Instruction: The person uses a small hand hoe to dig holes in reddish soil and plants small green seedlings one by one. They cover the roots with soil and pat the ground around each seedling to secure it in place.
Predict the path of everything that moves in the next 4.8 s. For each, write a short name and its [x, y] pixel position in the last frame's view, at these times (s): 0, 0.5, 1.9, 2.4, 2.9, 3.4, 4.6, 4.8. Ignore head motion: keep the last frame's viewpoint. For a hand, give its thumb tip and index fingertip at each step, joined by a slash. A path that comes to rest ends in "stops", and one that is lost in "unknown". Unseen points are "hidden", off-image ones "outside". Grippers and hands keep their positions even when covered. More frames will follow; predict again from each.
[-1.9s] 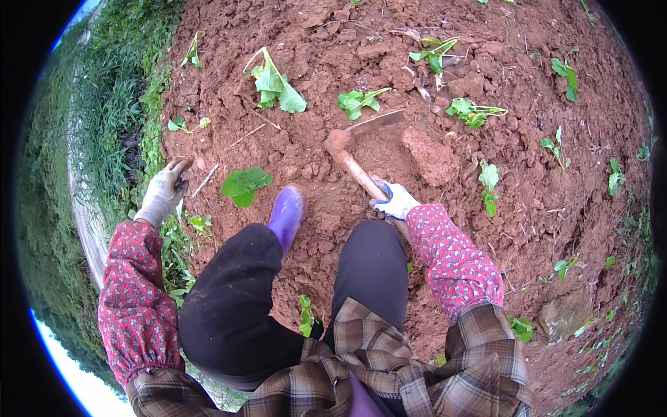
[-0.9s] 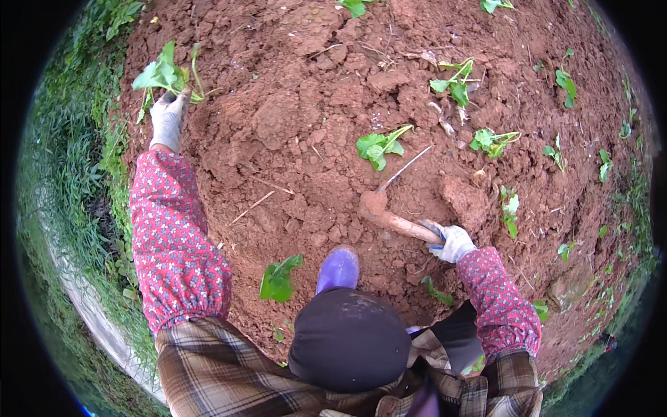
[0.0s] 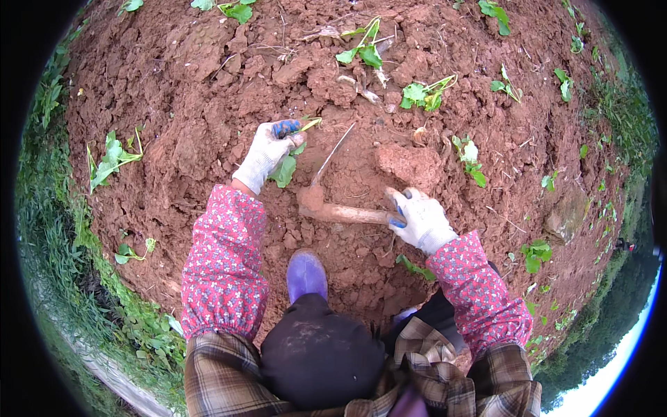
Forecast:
small hand hoe with wooden handle: [331, 212] [327, 212] [303, 148] [368, 146] [369, 75] [316, 143] [340, 142] [356, 131]
seedling with round bright green leaves: [290, 151] [314, 135] [164, 269] [164, 252] [188, 198] [216, 170] [294, 126] [291, 127]
left hand: [304, 136]/[301, 126] [302, 161]/[296, 135] [189, 244]/[192, 232] [196, 229]/[199, 221] [232, 199]/[227, 188] [257, 180]/[251, 168] [296, 141]/[287, 137] [291, 142]/[284, 139]
right hand: [390, 222]/[388, 189] [361, 145]/[362, 134] [302, 178]/[316, 163] [353, 198]/[362, 186] [375, 167]/[378, 153] [330, 217]/[334, 219] [334, 185]/[342, 184] [349, 183]/[357, 181]

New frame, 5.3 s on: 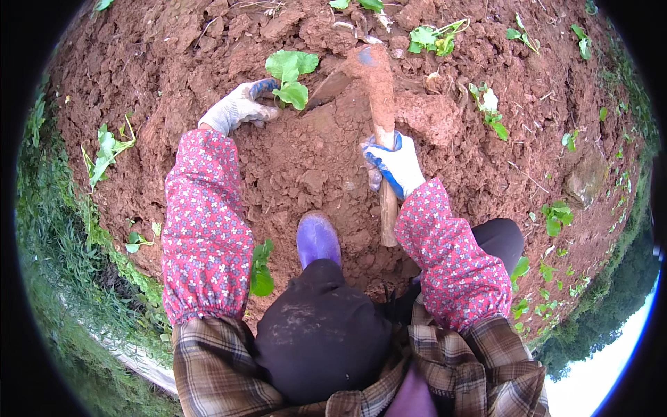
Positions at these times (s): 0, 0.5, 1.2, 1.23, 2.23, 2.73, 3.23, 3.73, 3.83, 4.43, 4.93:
small hand hoe with wooden handle: [381, 104] [370, 49] [314, 70] [314, 66] [313, 19] [465, 81] [528, 174] [515, 178] [517, 181] [526, 181] [518, 166]
seedling with round bright green leaves: [290, 77] [281, 105] [271, 116] [272, 116] [271, 116] [286, 104] stops
left hand: [278, 115]/[284, 90] [270, 97]/[283, 95] [276, 103]/[284, 95] [281, 106]/[286, 99] [264, 100]/[281, 96] [214, 157]/[209, 139] [211, 233]/[203, 218] [239, 267]/[227, 249] [267, 246]/[251, 214] [403, 140]/[452, 103] [468, 134]/[455, 75]
right hand: [364, 150]/[368, 149] [358, 112]/[372, 113] [317, 136]/[322, 134] [317, 134]/[324, 133] [340, 123]/[352, 92] [482, 175]/[490, 145] [537, 230]/[540, 210] [524, 223]/[528, 198] [527, 225]/[531, 201] [529, 224]/[533, 204] [510, 212]/[518, 194]

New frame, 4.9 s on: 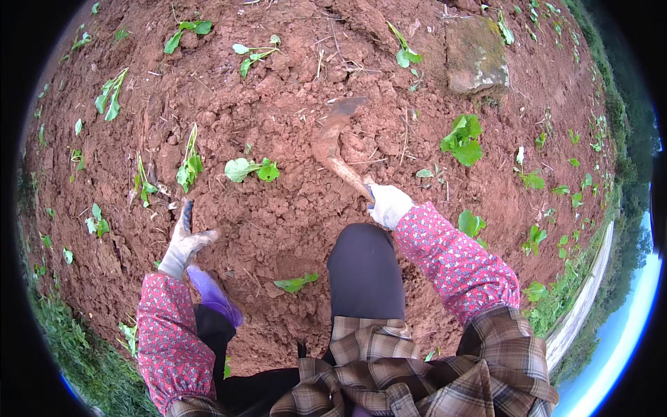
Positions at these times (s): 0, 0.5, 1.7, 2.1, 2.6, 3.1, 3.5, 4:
small hand hoe with wooden handle: [338, 164] [338, 168] [347, 166] [361, 164] [341, 158] [346, 155] [358, 155] [283, 109]
left hand: [215, 230]/[196, 194] [295, 87]/[276, 48] [304, 252]/[287, 238] [310, 284]/[301, 259] [240, 237]/[240, 234] [149, 246]/[145, 246] [151, 168]/[136, 165] [148, 174]/[142, 164]
right hand: [369, 207]/[369, 181] [360, 208]/[360, 184] [375, 200]/[376, 175] [381, 195]/[384, 171] [364, 189]/[365, 167] [374, 193]/[376, 167] [382, 191]/[388, 166] [289, 129]/[308, 107]

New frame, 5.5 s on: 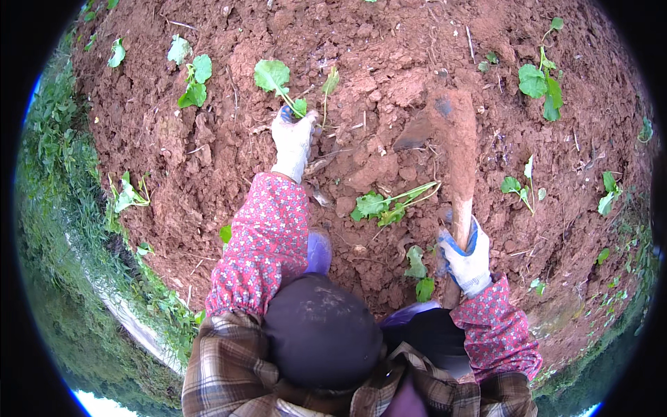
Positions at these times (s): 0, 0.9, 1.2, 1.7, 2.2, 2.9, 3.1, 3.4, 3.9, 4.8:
small hand hoe with wooden handle: [461, 156] [453, 168] [440, 170] [437, 165] [565, 57] [359, 7] [394, 26] [398, 42] [345, 89] [365, 114]
thin-stemmed seedling with a yellowish leaf: [295, 94] [361, 169] [357, 169] [350, 184] [255, 190] [237, 188] [238, 184] [228, 189] [231, 180] [305, 57]
left hand: [316, 113]/[308, 110] [373, 193]/[397, 193] [387, 212]/[402, 201] [385, 226]/[390, 222] [299, 196]/[297, 182] [276, 187]/[279, 174] [279, 186]/[281, 173] [269, 190]/[271, 176] [271, 181]/[270, 168] [315, 85]/[311, 64]
right hand: [439, 235]/[446, 217] [421, 209]/[422, 199] [404, 221]/[414, 211] [404, 227]/[416, 212] [483, 171]/[484, 128] [354, 93]/[366, 90] [352, 113]/[362, 109] [374, 126]/[377, 127] [337, 160]/[352, 163] [340, 160]/[354, 154]

